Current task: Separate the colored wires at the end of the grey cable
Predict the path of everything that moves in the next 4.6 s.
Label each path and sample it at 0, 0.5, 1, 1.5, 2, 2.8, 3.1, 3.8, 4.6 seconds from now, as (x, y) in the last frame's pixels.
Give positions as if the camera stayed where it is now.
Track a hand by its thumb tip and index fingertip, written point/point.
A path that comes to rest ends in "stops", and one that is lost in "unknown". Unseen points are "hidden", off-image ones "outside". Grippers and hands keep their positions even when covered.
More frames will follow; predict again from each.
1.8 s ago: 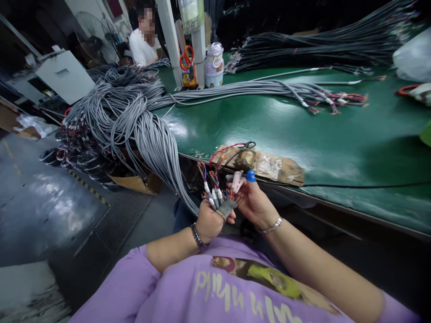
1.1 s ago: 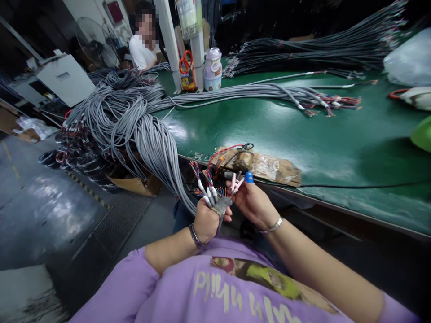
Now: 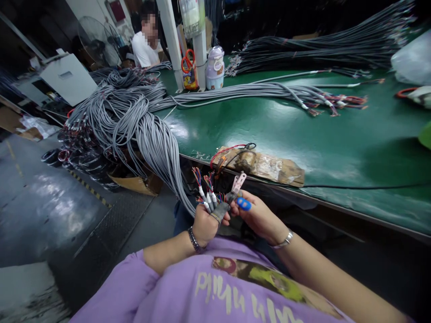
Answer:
bunch of grey cables with colored wire ends: (208, 202) (211, 202) (210, 196) (216, 197) (216, 197) (210, 201) (211, 198) (217, 210) (204, 205)
left hand: (227, 202)/(227, 215) (231, 206)/(228, 216) (230, 195)/(229, 203) (236, 197)/(232, 208) (238, 197)/(232, 208) (229, 203)/(227, 216) (230, 200)/(230, 206) (237, 224)/(232, 226) (220, 205)/(222, 202)
right hand: (236, 200)/(231, 201) (230, 201)/(232, 206) (244, 171)/(237, 184) (245, 173)/(236, 181) (246, 173)/(235, 181) (249, 177)/(236, 189) (248, 179)/(236, 190) (223, 213)/(225, 212) (219, 217)/(224, 212)

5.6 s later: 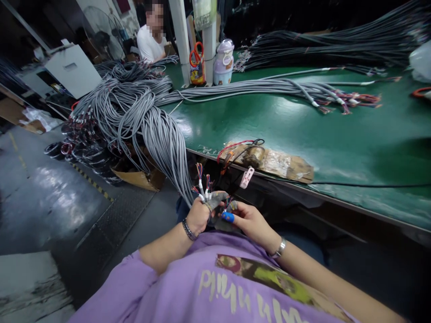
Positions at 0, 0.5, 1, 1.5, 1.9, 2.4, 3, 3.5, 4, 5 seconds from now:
bunch of grey cables with colored wire ends: (205, 198) (208, 201) (216, 202) (210, 198) (220, 203) (213, 199) (214, 200) (217, 202) (218, 202) (214, 199)
left hand: (223, 196)/(225, 196) (229, 202)/(229, 204) (234, 205)/(230, 218) (229, 197)/(227, 205) (242, 213)/(233, 220) (230, 199)/(228, 213) (233, 207)/(228, 216) (236, 215)/(228, 222) (238, 217)/(228, 223) (232, 201)/(229, 213)
right hand: (222, 216)/(225, 214) (224, 212)/(230, 213) (229, 202)/(233, 204) (232, 201)/(236, 203) (231, 204)/(234, 207) (232, 199)/(235, 203) (238, 203)/(238, 206) (236, 208)/(236, 212) (235, 202)/(234, 204) (237, 202)/(239, 206)

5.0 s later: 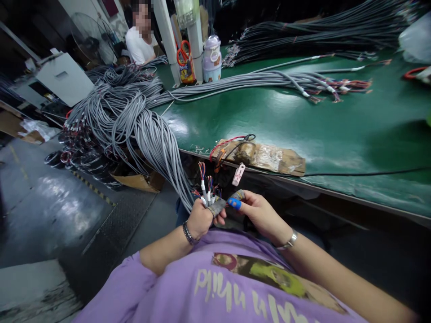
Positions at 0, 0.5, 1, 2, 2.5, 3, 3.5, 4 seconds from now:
bunch of grey cables with colored wire ends: (207, 199) (210, 199) (212, 197) (219, 187) (216, 191) (215, 188) (216, 189) (216, 192)
left hand: (225, 199)/(223, 212) (227, 203)/(225, 214) (232, 203)/(226, 216) (236, 196)/(233, 197) (234, 200)/(229, 203) (235, 193)/(233, 197) (235, 193)/(234, 197) (237, 194)/(232, 205)
right hand: (229, 200)/(233, 205) (230, 199)/(236, 203) (245, 186)/(242, 194) (244, 162)/(233, 175) (245, 163)/(232, 176) (243, 164)/(230, 176) (246, 163)/(232, 174) (246, 167)/(239, 180)

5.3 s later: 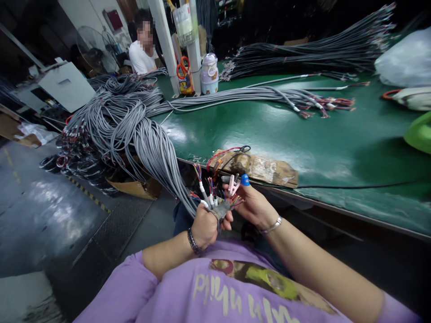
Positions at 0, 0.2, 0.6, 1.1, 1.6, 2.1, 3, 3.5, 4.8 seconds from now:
left hand: (229, 201)/(229, 214) (228, 201)/(228, 214) (230, 202)/(229, 214) (225, 204)/(226, 217) (227, 202)/(227, 212) (225, 203)/(226, 216) (231, 210)/(228, 221) (223, 205)/(224, 214) (232, 203)/(231, 213)

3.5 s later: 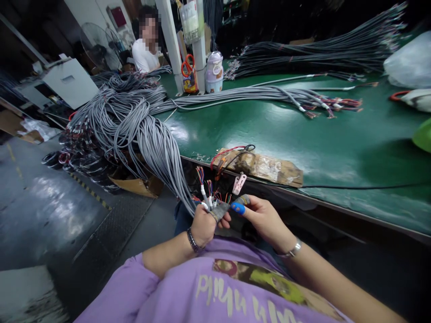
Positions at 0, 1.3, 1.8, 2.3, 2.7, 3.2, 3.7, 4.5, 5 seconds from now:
bunch of grey cables with colored wire ends: (208, 202) (216, 199) (214, 202) (213, 198) (214, 198) (210, 201) (211, 198) (216, 206) (210, 202)
left hand: (227, 203)/(227, 212) (236, 201)/(234, 211) (234, 204)/(232, 215) (233, 199)/(232, 209) (234, 200)/(233, 213) (229, 202)/(230, 213) (231, 198)/(231, 209) (238, 211)/(231, 218) (228, 201)/(228, 216)

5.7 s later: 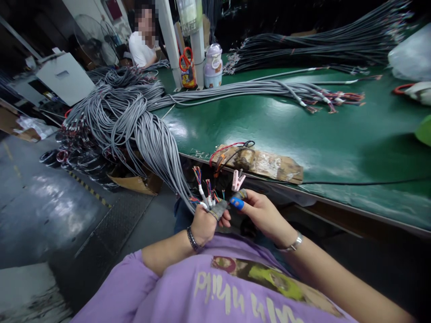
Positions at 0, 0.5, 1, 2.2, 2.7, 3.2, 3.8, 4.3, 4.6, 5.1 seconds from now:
bunch of grey cables with colored wire ends: (207, 201) (209, 201) (204, 200) (212, 204) (217, 204) (215, 195) stops
left hand: (225, 200)/(227, 214) (228, 201)/(227, 214) (223, 198)/(224, 213) (232, 208)/(228, 219) (238, 213)/(229, 222) (236, 198)/(236, 206) (237, 197)/(236, 205) (235, 201)/(235, 209) (234, 195)/(233, 205) (233, 195)/(232, 205)
right hand: (232, 200)/(236, 205) (231, 199)/(235, 202) (234, 204)/(232, 202) (235, 196)/(234, 204) (230, 198)/(233, 201) (245, 174)/(236, 187) (244, 168)/(233, 178) (242, 171)/(235, 180) (245, 169)/(232, 180) (247, 167)/(236, 178)

